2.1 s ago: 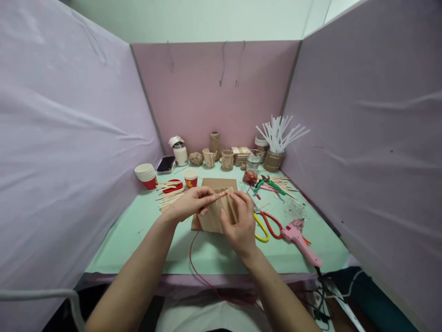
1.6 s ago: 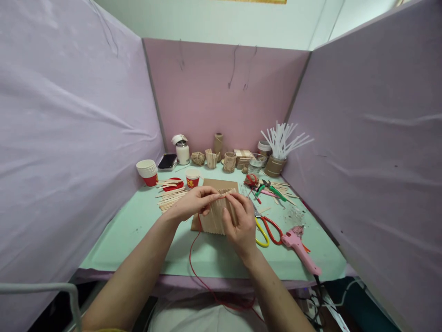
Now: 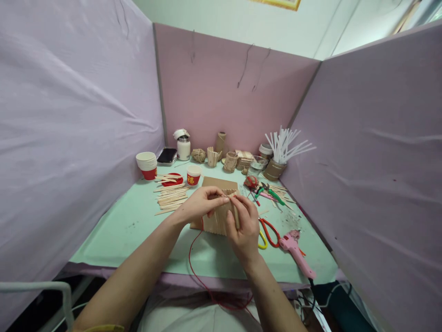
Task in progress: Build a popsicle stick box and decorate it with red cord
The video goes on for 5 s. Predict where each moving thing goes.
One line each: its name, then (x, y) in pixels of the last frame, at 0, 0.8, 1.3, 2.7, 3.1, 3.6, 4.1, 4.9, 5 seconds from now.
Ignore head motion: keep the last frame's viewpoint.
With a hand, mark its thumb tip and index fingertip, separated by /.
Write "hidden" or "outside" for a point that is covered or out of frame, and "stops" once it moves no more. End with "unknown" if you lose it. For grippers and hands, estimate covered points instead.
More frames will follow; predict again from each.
popsicle stick box: (218, 213) (220, 213) (221, 213) (226, 212) (227, 212) (227, 212) (227, 213) (231, 213) (231, 212)
red cord: (195, 276) (197, 276) (197, 275) (205, 287) stops
left hand: (231, 198)/(226, 202) (233, 198)/(228, 204) (234, 200)/(228, 206) (236, 203)/(237, 207) (239, 203)/(242, 208) (238, 202)/(240, 208) (239, 202)/(240, 207) (233, 197)/(235, 201) (233, 197)/(235, 200)
right hand: (231, 213)/(231, 196) (233, 214)/(234, 199) (237, 212)/(235, 200) (242, 206)/(241, 204) (244, 207)/(242, 207) (245, 208)/(243, 204) (246, 208)/(244, 207) (252, 212)/(258, 196) (236, 213)/(252, 194)

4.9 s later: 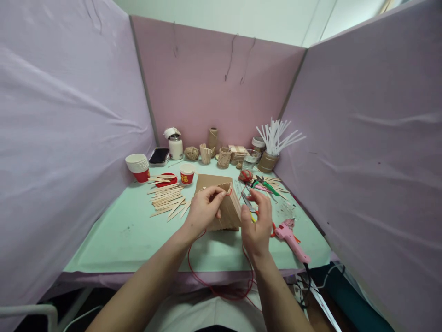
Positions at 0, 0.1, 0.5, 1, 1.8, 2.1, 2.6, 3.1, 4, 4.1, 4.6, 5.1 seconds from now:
popsicle stick box: (224, 208) (224, 208) (223, 208) (222, 204) (223, 203) (224, 203) (224, 202) (224, 202) (223, 206) (223, 207) (223, 216) (224, 218)
red cord: (202, 284) (202, 284) (203, 282) (209, 283) (212, 286) (213, 286) (213, 287) (212, 286) (221, 281) stops
left hand: (225, 193)/(228, 196) (225, 192)/(228, 196) (225, 194)/(225, 191) (224, 196)/(225, 196) (226, 204)/(227, 204) (228, 207)/(227, 202) (224, 203)/(225, 203) (222, 203)/(223, 201) (211, 198)/(206, 184) (212, 200)/(206, 184) (215, 205)/(210, 191) (216, 208)/(211, 191)
right hand: (244, 206)/(249, 190) (229, 208)/(244, 188) (230, 207)/(242, 191) (232, 208)/(241, 190) (236, 207)/(235, 203) (237, 205)/(236, 206) (236, 209)/(234, 201) (233, 210)/(247, 188) (235, 210)/(246, 186) (237, 209)/(247, 186) (238, 211)/(242, 192) (238, 212)/(240, 194)

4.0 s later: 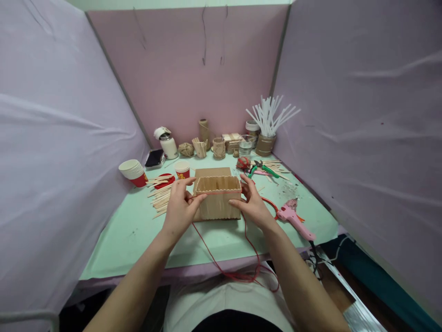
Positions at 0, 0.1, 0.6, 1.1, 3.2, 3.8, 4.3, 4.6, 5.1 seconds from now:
popsicle stick box: (218, 198) (218, 199) (221, 208) (221, 209) (221, 214) (218, 196) stops
red cord: (222, 271) (223, 271) (222, 272) (224, 272) (223, 275) (224, 269) (226, 270) (228, 271) (238, 272)
left hand: (203, 193)/(197, 180) (204, 194)/(196, 179) (208, 199)/(204, 185) (210, 201)/(206, 185) (208, 208)/(203, 190) (211, 202)/(203, 180) unknown
right hand: (230, 200)/(240, 174) (232, 199)/(241, 174) (233, 201)/(237, 181) (233, 202)/(236, 183) (231, 201)/(237, 187) (231, 195)/(238, 174) (258, 213)/(270, 187) (297, 220)/(299, 208) (287, 218)/(300, 205)

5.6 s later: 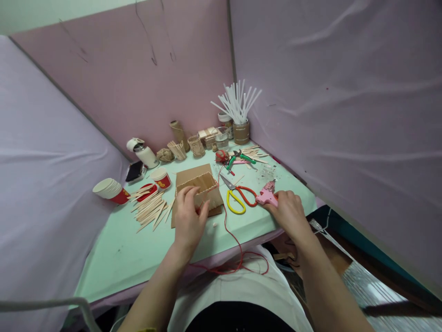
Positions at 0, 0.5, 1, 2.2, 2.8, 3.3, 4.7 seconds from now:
popsicle stick box: (199, 195) (200, 194) (200, 194) (199, 195) (198, 197) (199, 196) (193, 212)
red cord: (214, 270) (217, 270) (216, 270) (216, 273) (215, 272) (210, 273) (196, 272)
pink glue gun: (269, 198) (264, 195) (250, 201) (242, 206) (266, 190) hidden (274, 196)
right hand: (265, 202)/(274, 197) (265, 207)/(260, 203) (253, 214)/(244, 207) (243, 218)/(238, 207) (264, 198)/(267, 190) (243, 196)/(245, 179) (206, 202)/(207, 198)

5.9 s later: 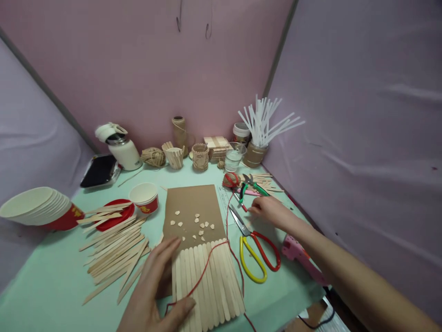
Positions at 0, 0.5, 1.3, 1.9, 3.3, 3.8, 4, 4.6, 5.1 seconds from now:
red cord: (204, 272) (204, 272) (204, 272) (204, 272) (204, 272) (204, 272) (204, 272) (202, 279) (199, 295)
red pen: (247, 209) (256, 211) (277, 180) (224, 188) (310, 279) (259, 266) (264, 262) (222, 315) (208, 320)
clear plastic ruler: (227, 200) (227, 200) (227, 200) (225, 206) (220, 283) (210, 263) (208, 259) (182, 242) (180, 245)
left hand: (186, 288)/(178, 241) (168, 277)/(170, 250) (158, 271)/(162, 257) (167, 288)/(172, 270) unknown
right hand: (250, 207)/(255, 214) (264, 212)/(268, 219) (270, 181)/(270, 187) (225, 195)/(225, 192) (268, 273)/(260, 271) (245, 264)/(235, 251) (246, 259)/(239, 249) (218, 289)/(206, 285) (208, 294)/(202, 299)

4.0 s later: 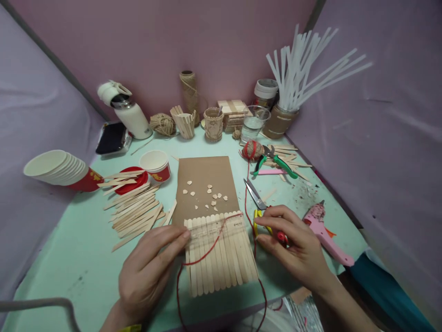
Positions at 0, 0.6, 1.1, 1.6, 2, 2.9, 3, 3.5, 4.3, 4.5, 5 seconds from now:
red cord: (213, 245) (213, 247) (210, 261) (239, 252) (256, 264) (262, 261) (263, 261) (268, 269) (268, 265) (266, 264) (265, 267)
red pen: (281, 237) (232, 279) (217, 280) (287, 247) (289, 213) (294, 204) (295, 204) (292, 224) (265, 217) (263, 214) (255, 215)
clear plastic ruler: (220, 230) (193, 210) (191, 213) (190, 226) (206, 225) (216, 236) (216, 235) (213, 228) stops
left hand: (172, 251)/(191, 237) (168, 232)/(168, 223) (168, 230)/(167, 222) (172, 237)/(175, 229) (164, 244)/(178, 235) (175, 249)/(195, 240) (178, 249)/(196, 240) (184, 243)/(196, 233) (188, 238)/(197, 232) stops
right hand: (262, 233)/(254, 222) (230, 259)/(217, 253) (220, 261)/(213, 264) (270, 244)/(258, 233) (273, 217)/(270, 214) (280, 207)/(279, 205) (280, 210)/(279, 207) (276, 236)/(273, 234) (262, 216)/(249, 213) (257, 216)/(245, 208) (242, 225)/(235, 208)

